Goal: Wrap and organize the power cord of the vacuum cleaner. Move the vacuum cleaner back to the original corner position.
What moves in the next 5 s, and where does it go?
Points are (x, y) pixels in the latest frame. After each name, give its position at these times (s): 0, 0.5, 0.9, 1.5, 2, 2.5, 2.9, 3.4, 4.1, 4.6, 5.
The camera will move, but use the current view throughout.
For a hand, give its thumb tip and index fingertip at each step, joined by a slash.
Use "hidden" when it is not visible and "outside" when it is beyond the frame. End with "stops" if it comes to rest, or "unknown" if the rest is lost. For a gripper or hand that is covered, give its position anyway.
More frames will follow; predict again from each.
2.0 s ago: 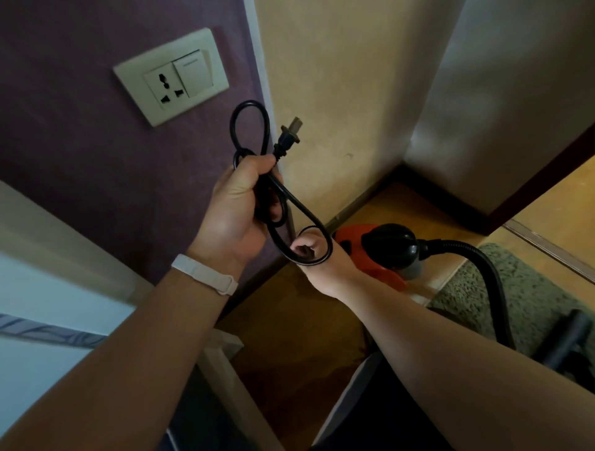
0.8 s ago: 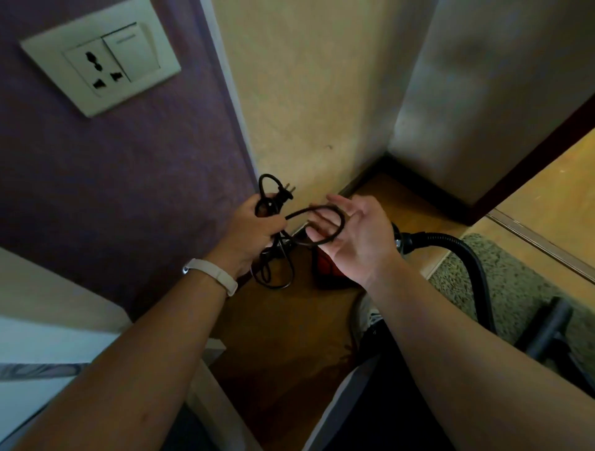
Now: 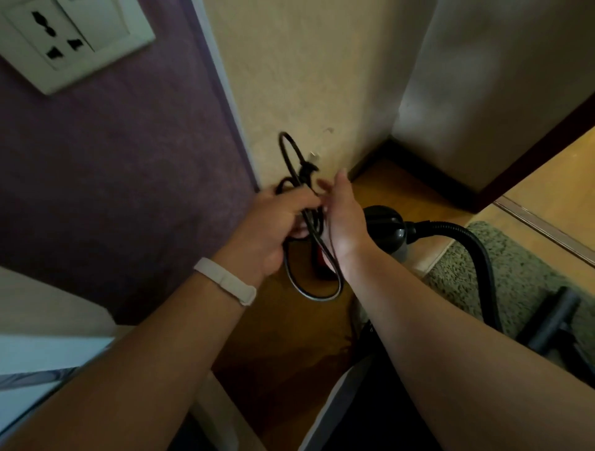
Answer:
black power cord: (309, 214) (208, 127) (298, 215) (350, 218) (411, 195) (406, 222) (401, 217) (400, 217) (418, 209) (558, 132) outside
red vacuum cleaner with black hose: (379, 238) (379, 238) (379, 238) (379, 238) (379, 238) (386, 241) (384, 247) (379, 248) (416, 239) outside outside
left hand: (318, 201)/(322, 196) (235, 88)/(223, 83) (311, 239)/(303, 189) (361, 234)/(365, 226) (408, 209)/(404, 192) (407, 232)/(398, 218) (402, 230)/(392, 217) (403, 229)/(391, 216) (426, 220)/(406, 212) (582, 147)/(547, 144) outside
right hand: (335, 171)/(302, 182) (304, 231)/(301, 245) (314, 189)/(307, 213) (367, 187)/(363, 209) (433, 216)/(427, 222) (443, 239)/(454, 217) (461, 278)/(470, 276) (470, 307)/(473, 317) (510, 263)/(513, 269) outside outside

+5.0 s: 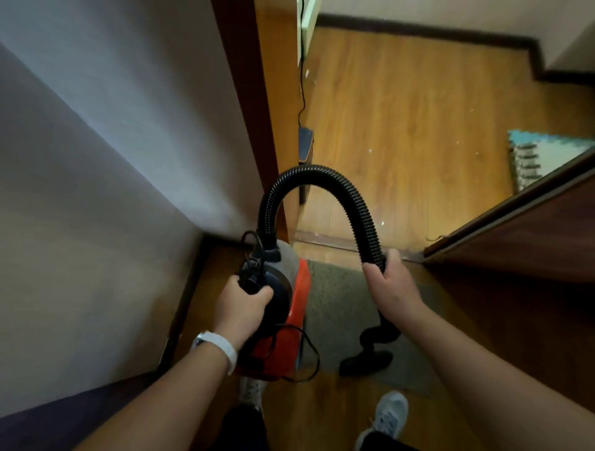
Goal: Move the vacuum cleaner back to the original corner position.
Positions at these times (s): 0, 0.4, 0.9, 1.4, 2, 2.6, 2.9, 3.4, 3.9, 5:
black power cord: (251, 274) (280, 220) (464, 105) outside hidden hidden hidden hidden hidden hidden
red vacuum cleaner with black hose: (275, 314) (301, 296) (403, 245) outside outside outside outside outside hidden hidden
left hand: (268, 285)/(255, 280) (304, 244)/(294, 240) (503, 156)/(479, 145) outside unknown
right hand: (364, 262)/(371, 262) (461, 200)/(470, 194) outside unknown

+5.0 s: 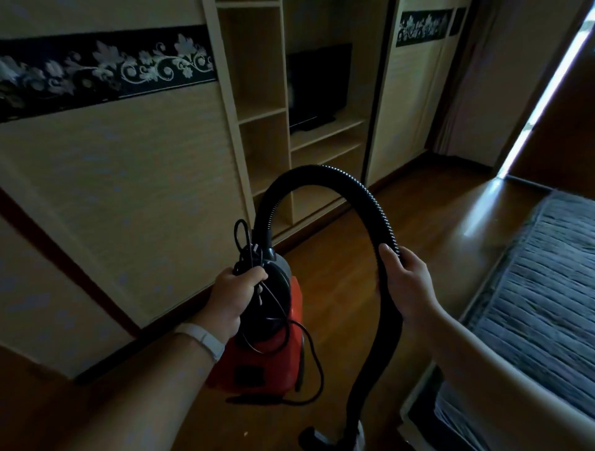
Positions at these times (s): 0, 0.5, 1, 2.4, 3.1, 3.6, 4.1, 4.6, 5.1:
black power cord: (249, 265) (315, 189) (339, 148) (398, 91) (419, 87) (440, 87) (477, 84) (503, 85) (538, 76)
red vacuum cleaner with black hose: (265, 327) (330, 225) (342, 178) (396, 108) (411, 100) (432, 98) (472, 94) (495, 94) (527, 84)
left hand: (263, 275)/(258, 285) (325, 200)/(323, 201) (347, 158)/(344, 156) (402, 98)/(402, 96) (422, 90)/(422, 93) (442, 89)/(441, 93) (480, 87)/(478, 89) (506, 87)/(503, 90) (539, 79)/(538, 79)
right hand: (382, 246)/(380, 266) (410, 175)/(408, 188) (414, 141)/(413, 157) (452, 87)/(449, 97) (463, 83)/(459, 88) (483, 84)/(480, 91) (527, 81)/(522, 87) (550, 80)/(545, 86) (584, 72)/(578, 76)

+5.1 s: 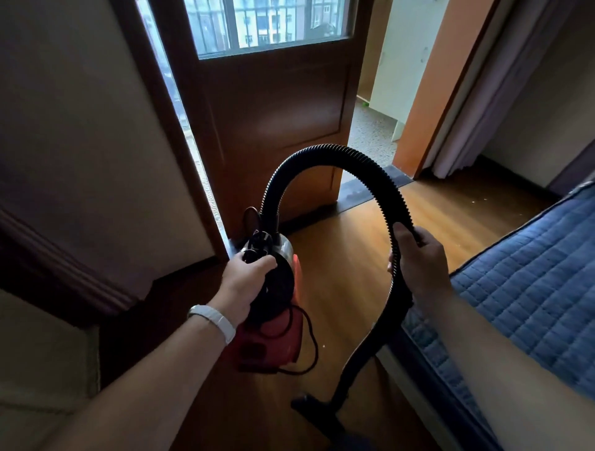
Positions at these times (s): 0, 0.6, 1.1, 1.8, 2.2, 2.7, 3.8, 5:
black power cord: (257, 247) (309, 158) (343, 114) (370, 85) (395, 81) (435, 69) (503, 62) (565, 77)
red vacuum cleaner with black hose: (270, 307) (321, 195) (348, 144) (362, 102) (387, 98) (429, 85) (489, 70) (560, 79)
left hand: (273, 261)/(269, 260) (321, 166)/(317, 170) (352, 123)/(349, 124) (374, 91)/(373, 93) (400, 87)/(398, 90) (439, 75)/(437, 78) (504, 67)/(503, 68) (568, 80)/(565, 82)
right hand: (396, 226)/(396, 245) (399, 148)/(398, 163) (420, 106)/(416, 118) (438, 72)/(433, 86) (463, 72)/(454, 86) (502, 64)/(493, 75) (560, 50)/(551, 63) outside

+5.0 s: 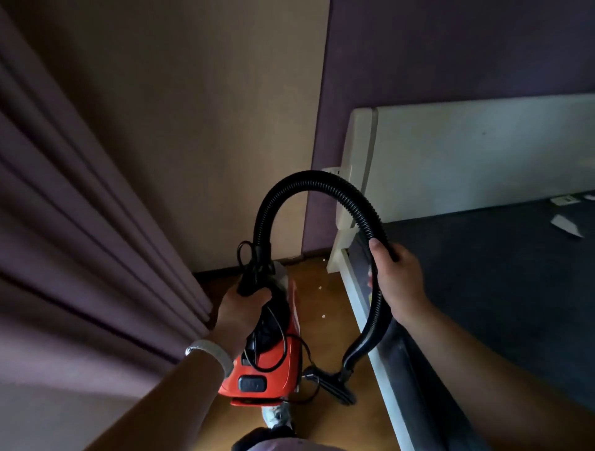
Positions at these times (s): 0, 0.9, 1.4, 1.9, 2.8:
black power cord: (251, 279) (271, 255) (282, 268) (286, 275) (290, 275)
red vacuum cleaner with black hose: (266, 337) (286, 269) (298, 273) (297, 279) (302, 284)
left hand: (269, 291)/(263, 287) (286, 257)/(280, 262) (293, 272)/(290, 270) (297, 278)/(291, 278) (300, 270)/(284, 277)
right hand: (372, 241)/(369, 257) (339, 220)/(340, 230) (326, 228)/(330, 235) (318, 235)/(323, 239) (324, 249)/(326, 246)

